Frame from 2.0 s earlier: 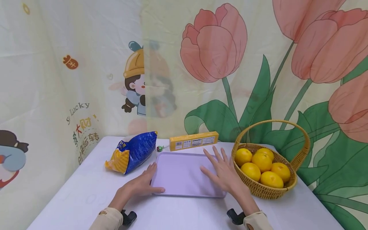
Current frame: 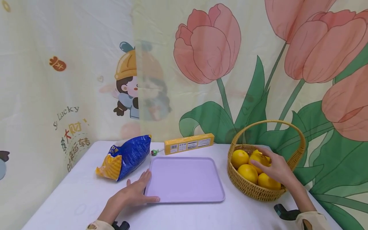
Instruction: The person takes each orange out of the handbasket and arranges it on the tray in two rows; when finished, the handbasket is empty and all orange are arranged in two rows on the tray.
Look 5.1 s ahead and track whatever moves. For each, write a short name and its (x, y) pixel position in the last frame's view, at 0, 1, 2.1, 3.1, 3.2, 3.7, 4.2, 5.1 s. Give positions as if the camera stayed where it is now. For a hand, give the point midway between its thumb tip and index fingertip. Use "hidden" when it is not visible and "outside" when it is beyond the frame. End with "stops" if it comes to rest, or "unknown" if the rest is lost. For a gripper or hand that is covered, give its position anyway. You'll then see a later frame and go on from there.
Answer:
orange: (258, 162) (258, 162) (259, 162) (260, 156) (260, 156) (241, 152) (207, 150) (168, 155)
right hand: (254, 155) (258, 158) (257, 159) (261, 150) (260, 150) (240, 146) (208, 144) (168, 151)

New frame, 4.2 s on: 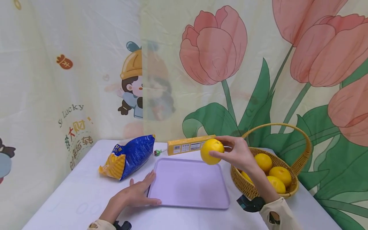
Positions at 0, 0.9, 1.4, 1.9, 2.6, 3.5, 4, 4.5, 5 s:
orange: (212, 151) (172, 155) (167, 161) stops
right hand: (212, 145) (172, 151) (166, 156) (166, 157) (166, 157) (177, 149) (202, 149) (242, 143) (260, 140)

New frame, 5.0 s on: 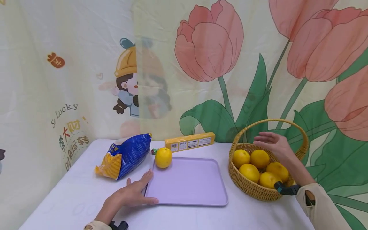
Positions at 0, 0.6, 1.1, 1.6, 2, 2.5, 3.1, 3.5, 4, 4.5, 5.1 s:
orange: (260, 158) (260, 158) (259, 159) (258, 157) (256, 153) (258, 150) (256, 155) (246, 164) (225, 170) (201, 165) (191, 158)
right hand: (257, 137) (260, 143) (259, 150) (256, 151) (255, 148) (256, 144) (255, 149) (245, 158) (224, 164) (200, 158) (188, 152)

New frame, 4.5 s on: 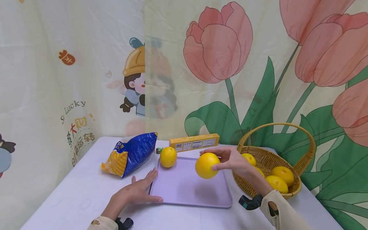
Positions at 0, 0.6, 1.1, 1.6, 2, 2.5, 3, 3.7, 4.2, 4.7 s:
orange: (208, 165) (197, 159) (193, 159) stops
right hand: (206, 159) (194, 152) (190, 153) (189, 154) (189, 155) (189, 155) (194, 152) (228, 157) (254, 154) (251, 153)

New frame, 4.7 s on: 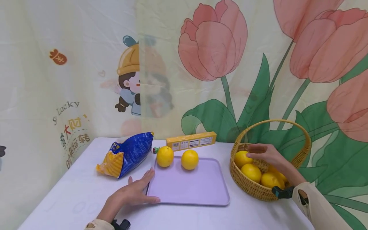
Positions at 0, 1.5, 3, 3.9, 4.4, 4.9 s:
orange: (243, 159) (245, 159) (266, 151) (241, 155) (220, 159) (211, 161)
right hand: (248, 151) (243, 157) (267, 144) (239, 149) (219, 153) (208, 156)

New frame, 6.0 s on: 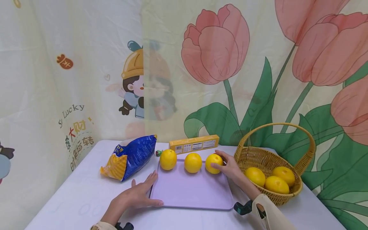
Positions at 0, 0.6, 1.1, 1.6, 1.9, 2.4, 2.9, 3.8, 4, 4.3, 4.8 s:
orange: (255, 176) (255, 176) (255, 176) (255, 176) (255, 176) (255, 176) (255, 176) (244, 166) (245, 167) (247, 168) (247, 162)
right hand: (212, 157) (213, 157) (233, 160) (269, 178) (256, 157) (242, 153) (244, 147) (242, 161) (243, 162) (243, 162) (246, 155)

